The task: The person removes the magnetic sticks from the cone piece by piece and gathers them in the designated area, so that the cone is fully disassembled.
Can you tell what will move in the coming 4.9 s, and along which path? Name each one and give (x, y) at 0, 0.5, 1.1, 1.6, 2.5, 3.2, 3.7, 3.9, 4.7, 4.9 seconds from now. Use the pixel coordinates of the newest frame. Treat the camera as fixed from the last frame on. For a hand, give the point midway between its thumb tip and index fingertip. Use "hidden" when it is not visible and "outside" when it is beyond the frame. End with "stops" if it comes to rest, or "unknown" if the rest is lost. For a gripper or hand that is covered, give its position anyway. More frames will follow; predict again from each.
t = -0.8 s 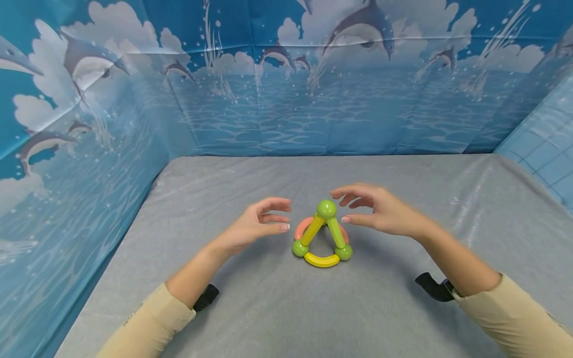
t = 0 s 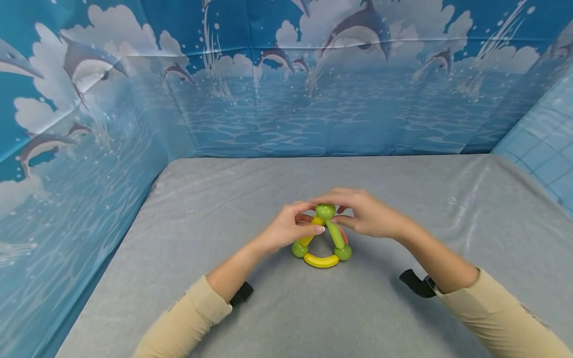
green magnetic ball: (325, 211) (326, 212) (325, 212) (326, 214) (330, 204) (351, 187) (387, 175) (392, 177) (399, 181) (397, 182)
right hand: (331, 214) (332, 216) (330, 218) (331, 219) (336, 207) (354, 190) (389, 176) (395, 177) (403, 181) (402, 183)

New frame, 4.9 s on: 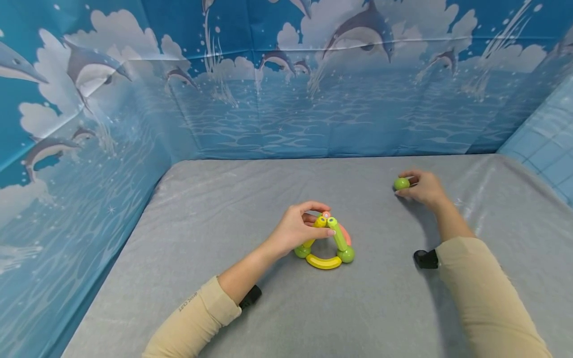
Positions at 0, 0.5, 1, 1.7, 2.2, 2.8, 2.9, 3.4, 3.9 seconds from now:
green magnetic ball: (401, 184) (395, 185) (389, 186) stops
left hand: (341, 222) (341, 222) (341, 223) (341, 222) (332, 225) (313, 236) stops
right hand: (406, 184) (403, 185) (395, 186) (399, 183) (397, 183) (368, 215) (363, 223) (347, 245) (348, 247)

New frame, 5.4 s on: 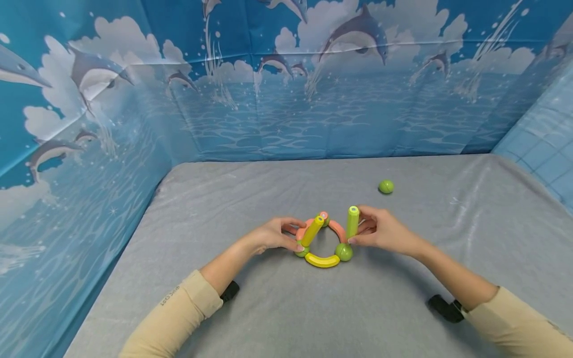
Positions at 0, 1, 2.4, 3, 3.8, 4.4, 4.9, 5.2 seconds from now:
straight green magnetic stick: (353, 224) (391, 190) (401, 188) stops
right hand: (357, 234) (397, 203) (418, 194) (414, 192) (414, 190) (376, 193) (339, 215) (331, 217)

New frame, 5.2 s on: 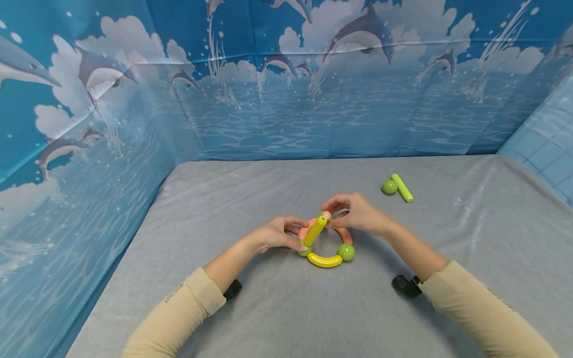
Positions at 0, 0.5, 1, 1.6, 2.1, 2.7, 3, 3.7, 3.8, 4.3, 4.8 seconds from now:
straight pink magnetic stick: (327, 215) (326, 212) (323, 200) (323, 196) (323, 196) (323, 196) (322, 196) (325, 193) (326, 191) (341, 185) (361, 177)
right hand: (334, 218) (331, 217) (331, 208) (329, 202) (329, 202) (329, 202) (328, 201) (330, 197) (332, 196) (348, 188) (369, 180)

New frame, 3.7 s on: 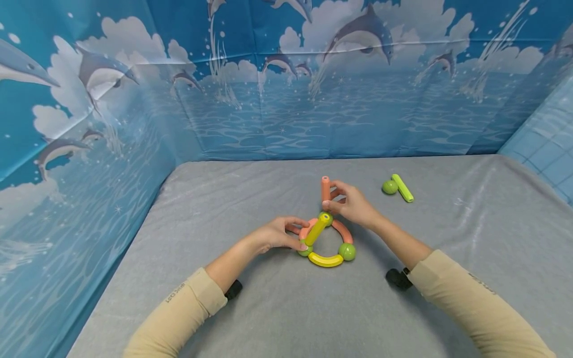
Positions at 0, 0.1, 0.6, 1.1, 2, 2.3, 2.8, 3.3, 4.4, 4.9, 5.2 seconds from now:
straight pink magnetic stick: (326, 193) (327, 191) (342, 184) (362, 176) (413, 179) (417, 185) (415, 185) stops
right hand: (331, 197) (333, 196) (349, 188) (370, 179) (420, 182) (425, 190) (425, 191) (422, 191) (426, 189) (410, 187) (391, 194)

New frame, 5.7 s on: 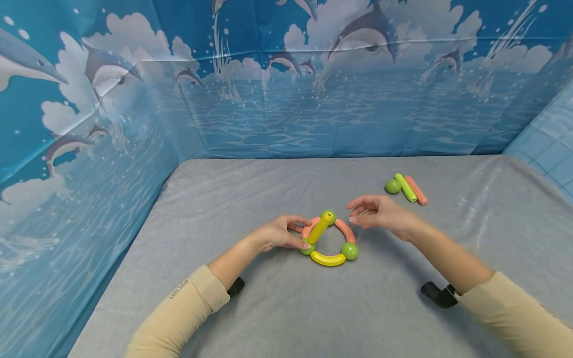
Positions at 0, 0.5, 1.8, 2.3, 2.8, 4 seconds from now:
straight yellow magnetic stick: (319, 229) (320, 228) (306, 225) (305, 227) (307, 224) (347, 197)
right hand: (358, 214) (327, 228) (312, 227) (312, 231) (313, 227) (354, 198)

